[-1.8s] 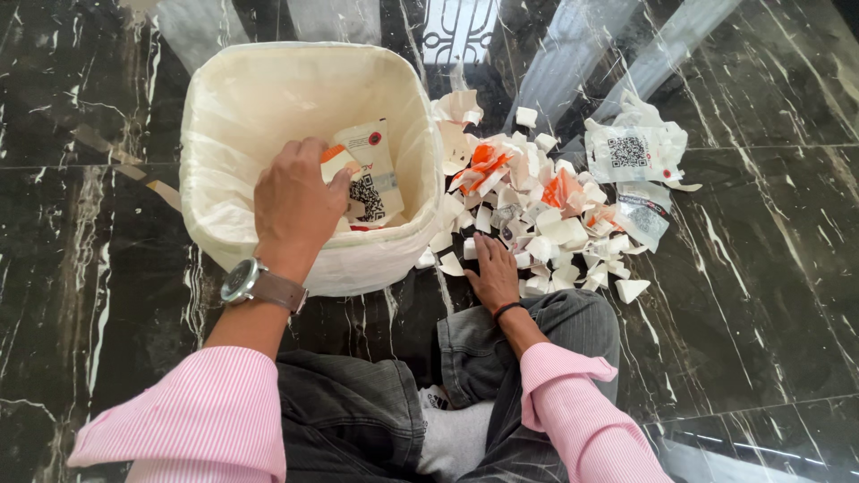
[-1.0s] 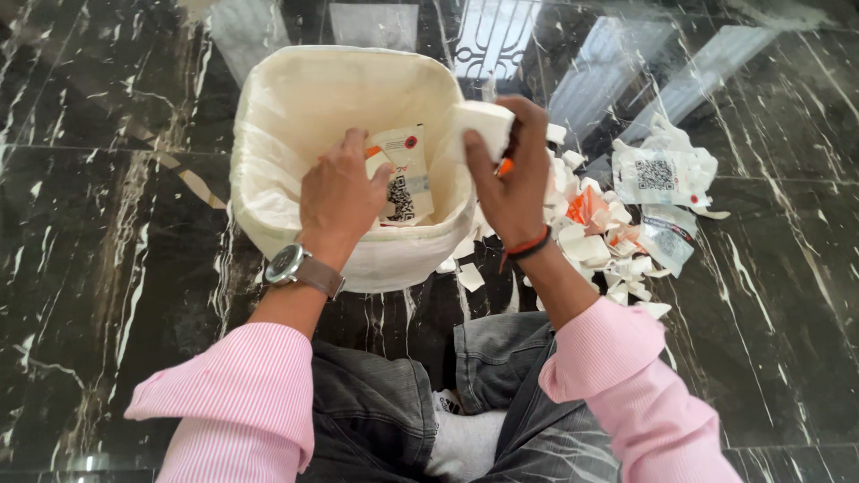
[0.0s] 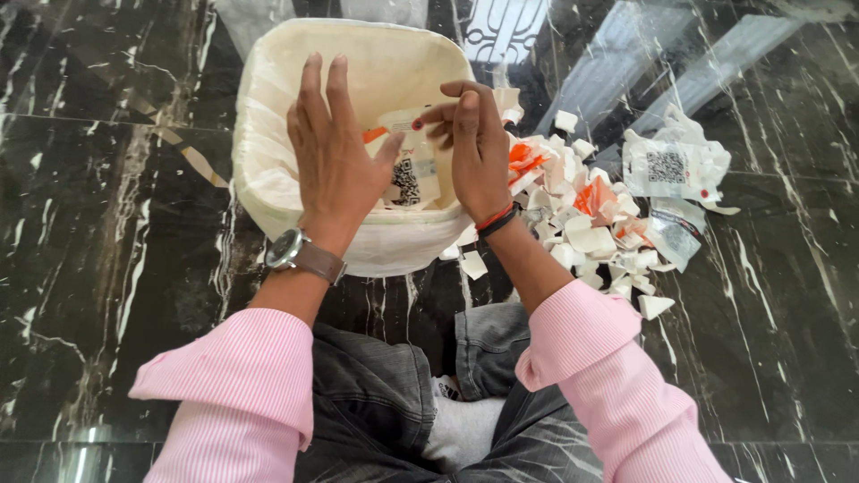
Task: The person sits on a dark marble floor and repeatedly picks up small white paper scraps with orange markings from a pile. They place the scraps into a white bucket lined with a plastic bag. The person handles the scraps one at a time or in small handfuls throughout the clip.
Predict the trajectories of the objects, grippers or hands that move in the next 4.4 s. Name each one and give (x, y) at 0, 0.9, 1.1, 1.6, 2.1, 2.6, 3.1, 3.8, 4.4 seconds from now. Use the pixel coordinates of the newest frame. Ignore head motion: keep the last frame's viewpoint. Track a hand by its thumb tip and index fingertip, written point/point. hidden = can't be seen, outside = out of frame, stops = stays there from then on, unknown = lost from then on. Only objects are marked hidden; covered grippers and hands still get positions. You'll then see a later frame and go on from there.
square white paper scrap: (472, 264) (480, 263) (504, 239) (416, 112) (410, 131) (376, 125) hidden hidden hidden
flat white paper scrap: (450, 252) (450, 252) (450, 252) (450, 252) (450, 252) (450, 252) (450, 252) (476, 230) (476, 73)
left hand: (401, 134)/(340, 56) (399, 138)/(370, 92) (397, 139)/(370, 99) (402, 151)/(378, 98) (417, 171)/(396, 110) (387, 138)/(365, 100) (381, 128)/(343, 69) (385, 131)/(356, 80) (391, 135)/(351, 78)
right hand: (471, 95)/(446, 89) (475, 275)/(486, 273) (494, 243)/(519, 229) (403, 135)/(423, 86) (422, 128)/(431, 110) (413, 136)/(422, 117) (487, 198)/(502, 178) (476, 243)/(488, 234) (495, 105)/(494, 95)

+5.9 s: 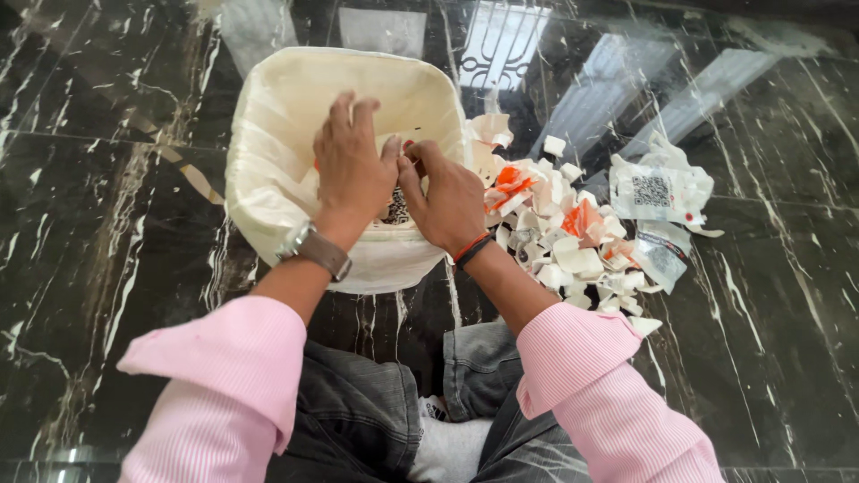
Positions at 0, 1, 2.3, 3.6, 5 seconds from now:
pointed white paper scrap: hidden hidden (542, 296) hidden (537, 274)
left hand: (398, 141)/(374, 102) (415, 155)/(396, 168) (430, 167)/(399, 125) (395, 159)/(370, 131) (395, 156)/(377, 152)
right hand: (400, 161)/(410, 156) (472, 271)/(486, 252) (524, 144)/(508, 150) (432, 136)/(418, 135) (539, 273)/(543, 276)

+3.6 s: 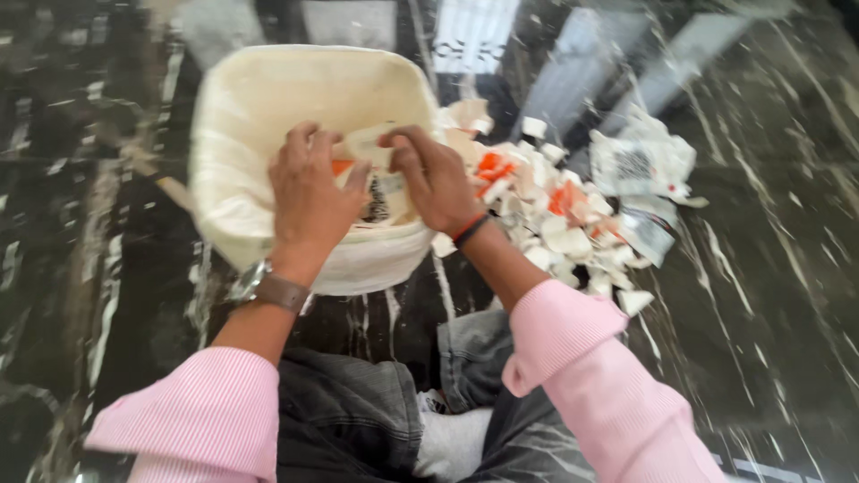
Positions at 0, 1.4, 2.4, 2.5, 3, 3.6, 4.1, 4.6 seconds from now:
pointed white paper scrap: hidden (525, 268) (361, 142) (360, 151) (296, 125) hidden hidden hidden
left hand: (365, 167)/(337, 139) (365, 163)/(346, 160) (375, 176)/(345, 132) (374, 175)/(353, 145) (292, 122)/(313, 102) (367, 170)/(353, 140) (375, 163)/(361, 163) (388, 162)/(379, 172)
right hand: (399, 142)/(386, 141) (527, 266)/(531, 268) (390, 135)/(395, 129) (382, 140)/(388, 131) (387, 148)/(391, 133) (382, 143)/(383, 134) (450, 229)/(467, 196) (531, 268)/(540, 249)

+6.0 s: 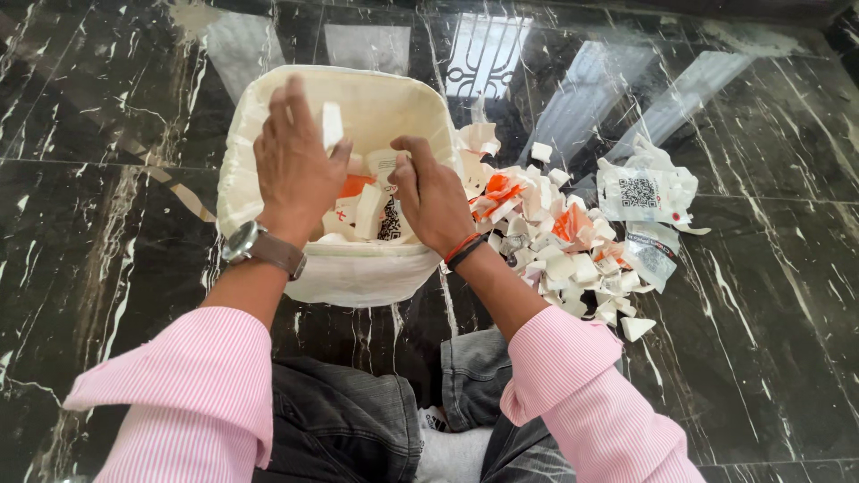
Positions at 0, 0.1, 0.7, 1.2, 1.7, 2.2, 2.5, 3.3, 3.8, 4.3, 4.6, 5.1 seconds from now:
small white paper scrap: hidden hidden hidden (535, 265) (453, 134) (375, 148) (344, 136) hidden hidden hidden hidden hidden
small white paper scrap: hidden hidden hidden hidden hidden hidden hidden hidden hidden (524, 272) (504, 174) (387, 144)
left hand: (347, 143)/(295, 78) (358, 158)/(296, 87) (392, 173)/(369, 137) (391, 176)/(370, 145) (394, 182)/(370, 144) (372, 180)/(362, 140) (360, 145)/(332, 123) (381, 158)/(363, 143) (385, 169)/(367, 153) (385, 167)/(368, 151) (390, 170)/(370, 148) (391, 164)/(376, 137)
right hand: (403, 159)/(397, 143) (405, 160)/(398, 145) (455, 264)/(473, 228) (516, 292)/(520, 269) (443, 155)/(473, 105) (384, 144)/(395, 117) (393, 140)/(395, 120) (400, 138)/(401, 127) (509, 247)/(523, 243) (517, 290)/(537, 271) (496, 184)/(524, 151) (403, 143)/(410, 109)

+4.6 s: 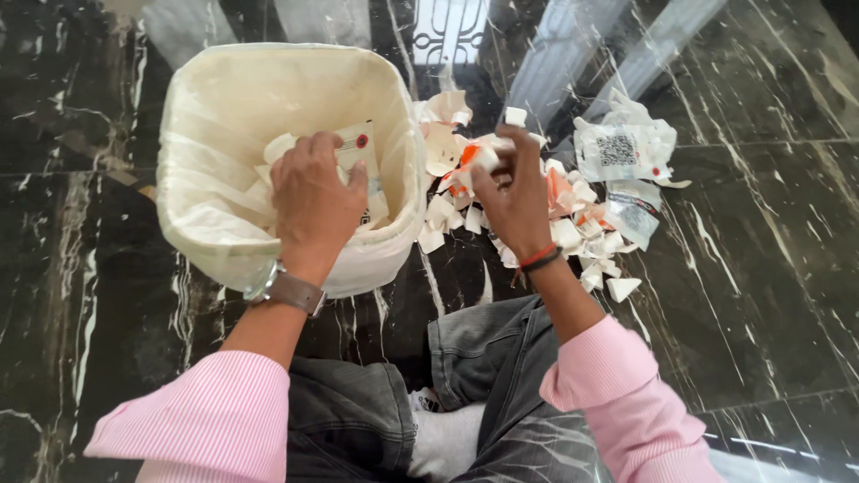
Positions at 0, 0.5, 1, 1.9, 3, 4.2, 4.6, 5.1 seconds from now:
small white paper scrap: (483, 158) (356, 136) (279, 138) hidden hidden hidden hidden hidden
pinkish white printed paper scrap: hidden hidden hidden (505, 244) (516, 179) (335, 138) (317, 148) hidden
left hand: (363, 164)/(339, 141) (363, 157)/(343, 129) (294, 133)/(239, 80) (357, 167)/(334, 145) (364, 168)/(342, 144) (333, 139)/(326, 137) (305, 146)/(302, 119) (343, 152)/(337, 152)
right hand: (476, 170)/(503, 133) (373, 134)/(378, 96) (385, 140)/(374, 139) (518, 249)/(500, 230) (534, 180)/(532, 174) (356, 135)/(363, 130) (369, 137)/(368, 125) (492, 257)/(494, 241)

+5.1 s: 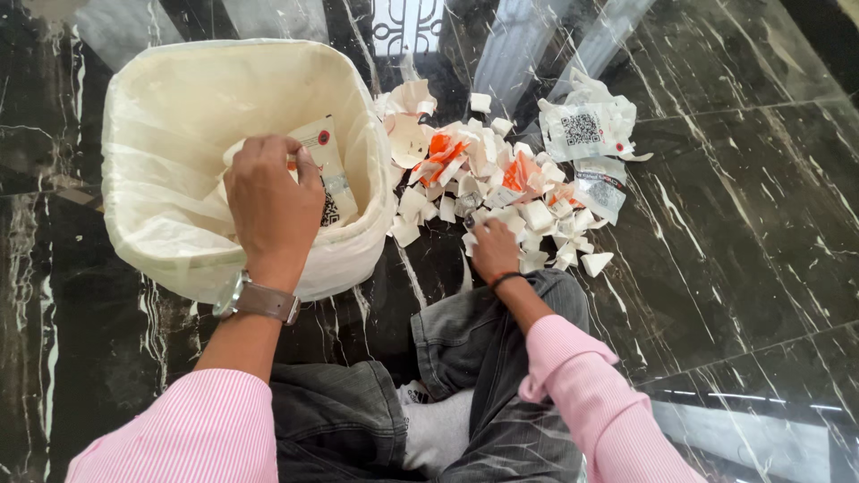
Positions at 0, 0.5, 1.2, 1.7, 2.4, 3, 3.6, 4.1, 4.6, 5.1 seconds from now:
red and white paper scrap: (474, 243) (473, 239) (338, 138) (314, 132) (290, 138) (292, 139) (307, 150) (308, 143) (305, 148) (310, 143)
left hand: (304, 150)/(298, 151) (307, 149)/(304, 155) (344, 170)/(293, 97) (320, 168)/(316, 108) (304, 160)/(296, 134) (302, 171)/(304, 165) (298, 167)/(301, 120) (321, 176)/(300, 131) (304, 156)/(296, 152) (313, 166)/(308, 122)
right hand: (472, 244)/(472, 228) (474, 252)/(478, 253) (371, 111)/(370, 116) (322, 125)/(323, 91) (316, 139)/(312, 114) (319, 139)/(308, 113) (315, 149)/(316, 124) (313, 152)/(320, 140) (318, 148)/(312, 128) (319, 143)/(320, 130)

